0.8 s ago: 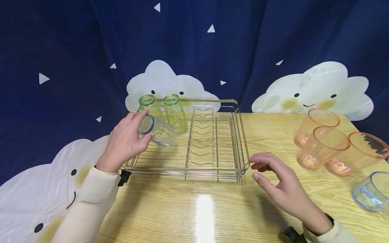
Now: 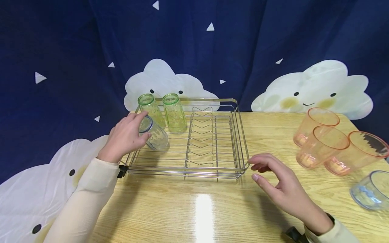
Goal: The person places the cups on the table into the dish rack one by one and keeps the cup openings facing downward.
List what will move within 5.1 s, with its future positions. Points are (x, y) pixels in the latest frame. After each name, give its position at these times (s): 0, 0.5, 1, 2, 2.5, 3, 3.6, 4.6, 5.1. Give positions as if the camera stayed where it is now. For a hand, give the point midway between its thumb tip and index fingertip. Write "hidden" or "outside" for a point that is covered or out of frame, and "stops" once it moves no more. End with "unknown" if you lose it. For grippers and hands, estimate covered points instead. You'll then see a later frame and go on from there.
clear blue plastic cup: (154, 134) (153, 135) (151, 133) (148, 130) (148, 128) (149, 127) (146, 126) stops
left hand: (150, 122) (150, 123) (148, 120) (146, 115) (146, 113) (146, 113) (144, 107) (166, 119) (173, 128)

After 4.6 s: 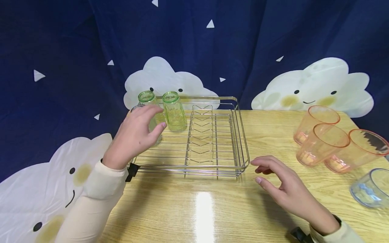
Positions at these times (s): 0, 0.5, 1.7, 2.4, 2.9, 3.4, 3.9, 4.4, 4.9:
left hand: (166, 117) (173, 126) (178, 136) (179, 138) stops
right hand: (256, 170) (256, 170) (273, 160) (292, 153) (312, 143) (318, 140) (316, 142) (316, 145) (311, 151)

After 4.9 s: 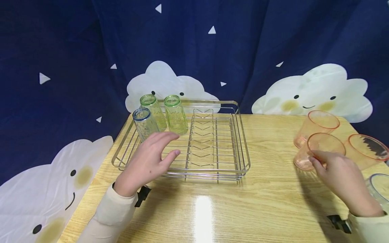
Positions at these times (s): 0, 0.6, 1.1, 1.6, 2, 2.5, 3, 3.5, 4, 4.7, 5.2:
clear orange plastic cup: (318, 152) (318, 153) (320, 153) (317, 151) (315, 150) (314, 146) (314, 143) (313, 142) (310, 141) (306, 141) (302, 141)
right hand: (311, 155) (310, 158) (313, 159) (312, 154) (310, 154) (310, 151) (312, 150) (311, 150) (309, 150) (308, 152) (303, 153)

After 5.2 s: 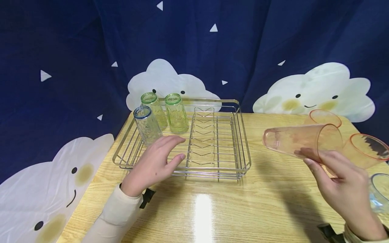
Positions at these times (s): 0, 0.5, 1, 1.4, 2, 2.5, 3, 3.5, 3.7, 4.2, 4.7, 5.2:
clear orange plastic cup: (303, 141) (296, 142) (285, 143) (272, 143) (260, 145) (253, 147) (247, 149) (239, 152) (237, 153) (227, 154) (227, 154) (223, 155)
left hand: (187, 147) (188, 149) (190, 149) (191, 149) (194, 149) (197, 150) unknown
right hand: (305, 153) (300, 155) (292, 156) (283, 156) (273, 159) (266, 161) (260, 164) (252, 166) (250, 168) (243, 170) stops

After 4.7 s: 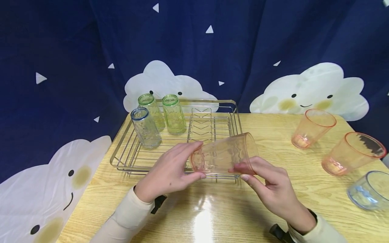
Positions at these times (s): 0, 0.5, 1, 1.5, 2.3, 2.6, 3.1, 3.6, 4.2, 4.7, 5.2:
clear orange plastic cup: (224, 155) (220, 155) (221, 155) (221, 155) (215, 152) (206, 143) (188, 131) (172, 123) (166, 126) (168, 129) (168, 131)
left hand: (206, 158) (203, 158) (201, 155) (201, 153) (196, 149) (187, 141) (170, 131) (160, 121) (160, 120) (165, 120) (167, 121)
right hand: (239, 173) (238, 173) (239, 174) (238, 173) (239, 172) (241, 171) (246, 170) stops

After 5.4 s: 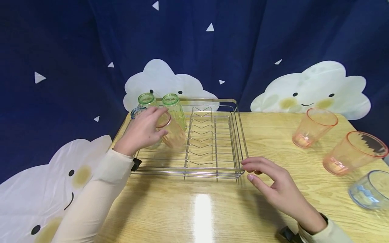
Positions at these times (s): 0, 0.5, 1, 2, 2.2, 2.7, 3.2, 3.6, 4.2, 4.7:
left hand: (170, 120) (172, 120) (171, 119) (173, 118) (172, 116) (177, 113) (187, 126) (188, 133) (193, 149) (194, 154)
right hand: (246, 173) (247, 174) (246, 175) (245, 176) (245, 176) (247, 175) (251, 176) (252, 176) (259, 167) (271, 154)

